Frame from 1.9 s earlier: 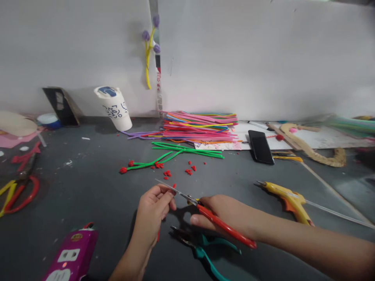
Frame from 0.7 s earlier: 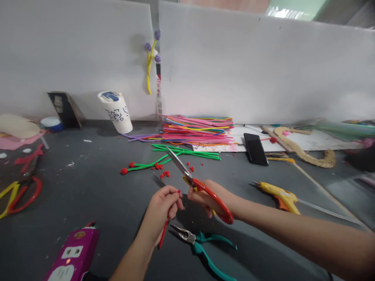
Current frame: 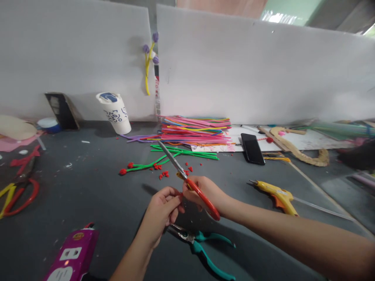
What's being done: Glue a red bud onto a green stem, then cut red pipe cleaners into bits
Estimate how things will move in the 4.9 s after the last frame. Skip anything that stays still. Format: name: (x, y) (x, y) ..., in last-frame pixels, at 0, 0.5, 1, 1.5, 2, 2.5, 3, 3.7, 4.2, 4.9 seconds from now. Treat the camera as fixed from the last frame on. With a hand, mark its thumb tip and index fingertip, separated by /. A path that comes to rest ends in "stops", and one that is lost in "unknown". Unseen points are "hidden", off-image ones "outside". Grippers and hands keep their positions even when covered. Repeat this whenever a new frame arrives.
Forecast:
red-handled scissors: (191, 183) (202, 203) (200, 205) (200, 205) (199, 205) (197, 203) (194, 190) (191, 185) (203, 205) (199, 205)
red pipe cleaner: (178, 198) (168, 190) (168, 189) (169, 190) (169, 189) (161, 225) (164, 225) (179, 197) (170, 188) (169, 187)
left hand: (183, 195)/(182, 200) (171, 186)/(169, 190) (170, 187)/(169, 190) (171, 187)/(170, 190) (171, 187)/(169, 191) (172, 189)/(171, 196) (178, 194)/(176, 198) (183, 195)/(181, 203) (172, 187)/(172, 190) (170, 187)/(170, 191)
right hand: (185, 195)/(187, 197) (190, 211)/(204, 213) (188, 215)/(200, 215) (188, 213)/(200, 215) (186, 213)/(199, 217) (182, 205)/(202, 221) (188, 200)/(190, 202) (187, 195)/(188, 195) (192, 212)/(205, 215) (187, 212)/(199, 216)

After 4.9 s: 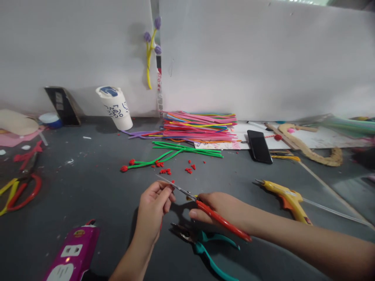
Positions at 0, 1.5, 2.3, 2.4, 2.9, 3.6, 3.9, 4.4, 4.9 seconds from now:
red-handled scissors: (202, 206) (199, 184) (193, 180) (193, 179) (205, 208) (204, 208) (203, 207) (202, 207) (199, 202)
red pipe cleaner: (171, 187) (166, 221) (181, 195) (182, 194) (174, 185) (174, 185) (173, 185) (173, 184) (172, 189)
left hand: (172, 186)/(172, 190) (179, 191)/(179, 195) (185, 193)/(182, 201) (184, 193)/(181, 199) (174, 186)/(172, 190) (174, 187)/(172, 191) (174, 187)/(171, 191) (174, 186)/(171, 190) (175, 186)/(172, 193)
right hand: (190, 213)/(202, 216) (188, 193)/(192, 198) (187, 190)/(189, 193) (186, 190)/(191, 191) (195, 218)/(207, 218) (192, 218)/(205, 218) (190, 218)/(203, 217) (189, 213)/(201, 218) (184, 206)/(205, 217)

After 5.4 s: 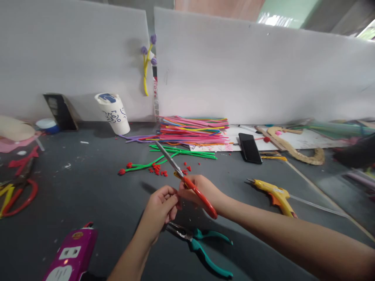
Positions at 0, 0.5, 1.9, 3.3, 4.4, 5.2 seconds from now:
red-handled scissors: (188, 182) (189, 178) (196, 203) (187, 187) (192, 185) (198, 206)
red pipe cleaner: (177, 194) (177, 193) (169, 184) (177, 194) (173, 187) (170, 185)
left hand: (180, 195)/(178, 201) (179, 194)/(177, 200) (168, 186)/(166, 189) (178, 194)/(176, 197) (174, 188)/(172, 194) (170, 186)/(168, 191)
right hand: (181, 194)/(184, 196) (180, 191)/(185, 192) (184, 210)/(196, 213) (183, 197)/(183, 200) (183, 194)/(194, 195) (186, 212)/(199, 215)

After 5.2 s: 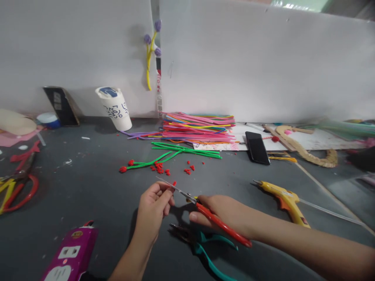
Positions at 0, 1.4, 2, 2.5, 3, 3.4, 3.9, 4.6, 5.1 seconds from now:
red-handled scissors: (203, 209) (190, 185) (191, 184) (192, 184) (205, 209) (205, 209) (202, 208) (194, 182) (190, 182)
red pipe cleaner: (173, 186) (181, 195) (182, 195) (181, 196) (174, 186) (175, 186) (174, 186) (181, 192) (179, 195)
left hand: (173, 187)/(171, 192) (185, 195)/(182, 199) (186, 195)/(182, 201) (184, 194)/(182, 199) (174, 188)/(173, 192) (175, 189)/(173, 193) (175, 188)/(173, 193) (181, 192)/(180, 192) (181, 192)/(180, 198)
right hand: (190, 216)/(203, 218) (186, 195)/(187, 197) (189, 194)/(189, 195) (188, 193)/(194, 194) (193, 217)/(207, 220) (192, 219)/(205, 219) (190, 210)/(200, 220) (184, 194)/(187, 196) (182, 191)/(188, 194)

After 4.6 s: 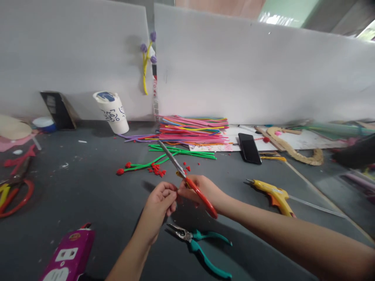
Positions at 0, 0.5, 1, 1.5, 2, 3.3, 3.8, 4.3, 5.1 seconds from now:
red-handled scissors: (189, 182) (186, 181) (199, 205) (198, 205) (198, 206) (186, 186) (187, 186) (203, 207) (200, 207)
red pipe cleaner: (177, 191) (176, 194) (168, 186) (168, 186) (170, 186) (178, 193) (179, 193) (173, 187) (172, 187)
left hand: (177, 191)/(176, 192) (177, 191)/(176, 197) (169, 186)/(168, 189) (169, 186)/(168, 190) (170, 187)/(169, 190) (181, 192)/(180, 197) (180, 194)/(178, 199) (172, 187)/(171, 191) (172, 189)/(171, 193)
right hand: (180, 193)/(183, 196) (178, 191)/(184, 193) (187, 212)/(199, 217) (186, 209)/(200, 217) (185, 212)/(197, 217) (182, 194)/(185, 196) (184, 193)/(186, 194) (190, 213)/(203, 217) (187, 214)/(200, 217)

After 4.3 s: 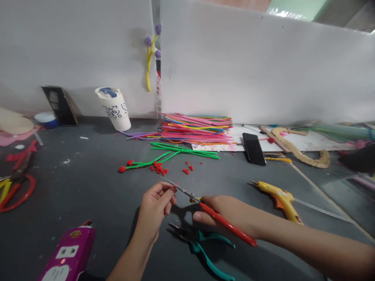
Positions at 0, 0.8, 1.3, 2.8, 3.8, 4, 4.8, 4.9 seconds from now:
red-handled scissors: (206, 208) (203, 209) (201, 208) (192, 187) (202, 206) (202, 206) (198, 205) (199, 205)
right hand: (194, 215)/(206, 219) (190, 215)/(203, 218) (187, 211)/(201, 222) (184, 197)/(195, 198) (190, 212)/(203, 219) (190, 214)/(202, 219) (184, 208)/(202, 223) (185, 208)/(204, 221)

